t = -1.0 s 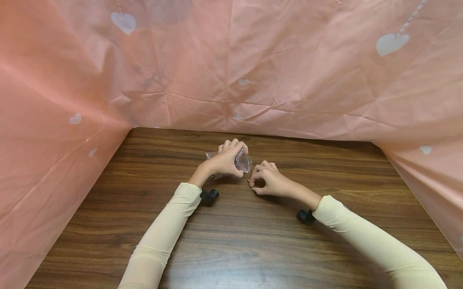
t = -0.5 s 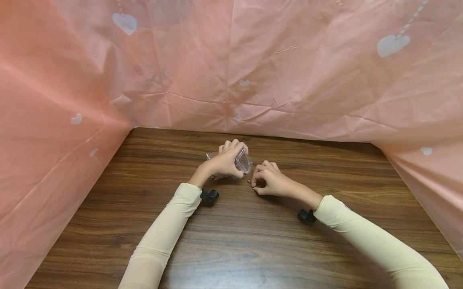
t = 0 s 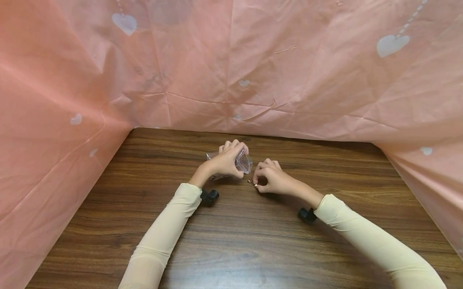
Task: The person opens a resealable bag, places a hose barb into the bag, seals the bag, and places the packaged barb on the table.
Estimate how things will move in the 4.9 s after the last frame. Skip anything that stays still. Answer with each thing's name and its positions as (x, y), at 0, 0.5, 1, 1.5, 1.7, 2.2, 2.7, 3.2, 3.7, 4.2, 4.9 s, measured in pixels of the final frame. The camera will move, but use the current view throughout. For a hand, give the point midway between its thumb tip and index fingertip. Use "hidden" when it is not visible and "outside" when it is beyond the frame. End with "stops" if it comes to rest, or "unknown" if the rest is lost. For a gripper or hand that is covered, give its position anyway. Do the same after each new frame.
small metal hose barb: (255, 185) (258, 179) (258, 169) (255, 163) (253, 160) (248, 158) (247, 159) (246, 159) (246, 159) hidden hidden
right hand: (261, 187) (263, 180) (264, 171) (262, 164) (259, 162) (254, 160) stops

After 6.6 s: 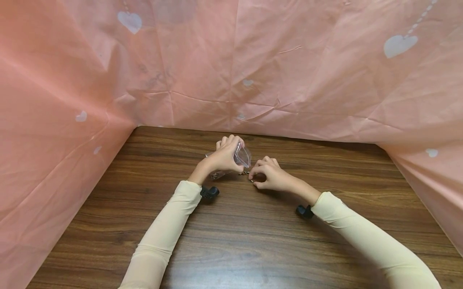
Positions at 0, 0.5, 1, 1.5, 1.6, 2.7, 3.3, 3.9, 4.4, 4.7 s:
small metal hose barb: (252, 181) (253, 181) (254, 184) (255, 184) (256, 184) (259, 177) (258, 168) (255, 160) (253, 156) (253, 156)
right hand: (256, 183) (257, 184) (258, 186) (261, 186) (261, 186) (265, 178) (264, 170) (262, 162) (260, 158) (259, 158)

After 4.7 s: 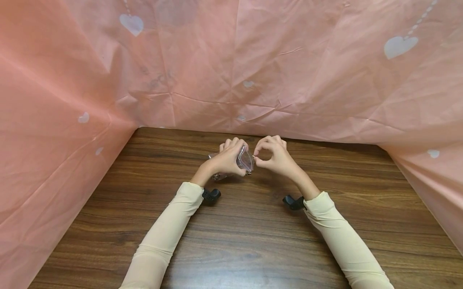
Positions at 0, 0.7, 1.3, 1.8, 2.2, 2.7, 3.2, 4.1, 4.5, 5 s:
right hand: (260, 158) (257, 159) (255, 160) (254, 161) (255, 161) (256, 160) (260, 161) (260, 168) (257, 170) (255, 173)

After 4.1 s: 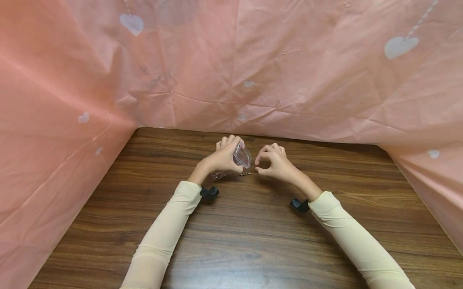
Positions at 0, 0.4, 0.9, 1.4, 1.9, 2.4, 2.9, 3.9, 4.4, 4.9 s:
small metal hose barb: (248, 173) (248, 173) (248, 173) (248, 173) (249, 175) (249, 178) (249, 179) (254, 179) (258, 177) (259, 171)
right hand: (261, 168) (258, 170) (255, 173) (255, 175) (255, 177) (255, 180) (254, 180) (260, 180) (264, 178) (264, 172)

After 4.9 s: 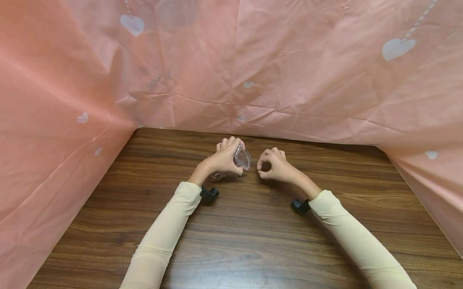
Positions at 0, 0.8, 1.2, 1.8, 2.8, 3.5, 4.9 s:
small metal hose barb: (258, 171) (256, 159) (254, 157) (252, 156) (248, 158) hidden hidden
right hand: (264, 172) (261, 161) (260, 157) (257, 157) (253, 159) (253, 158) (257, 157)

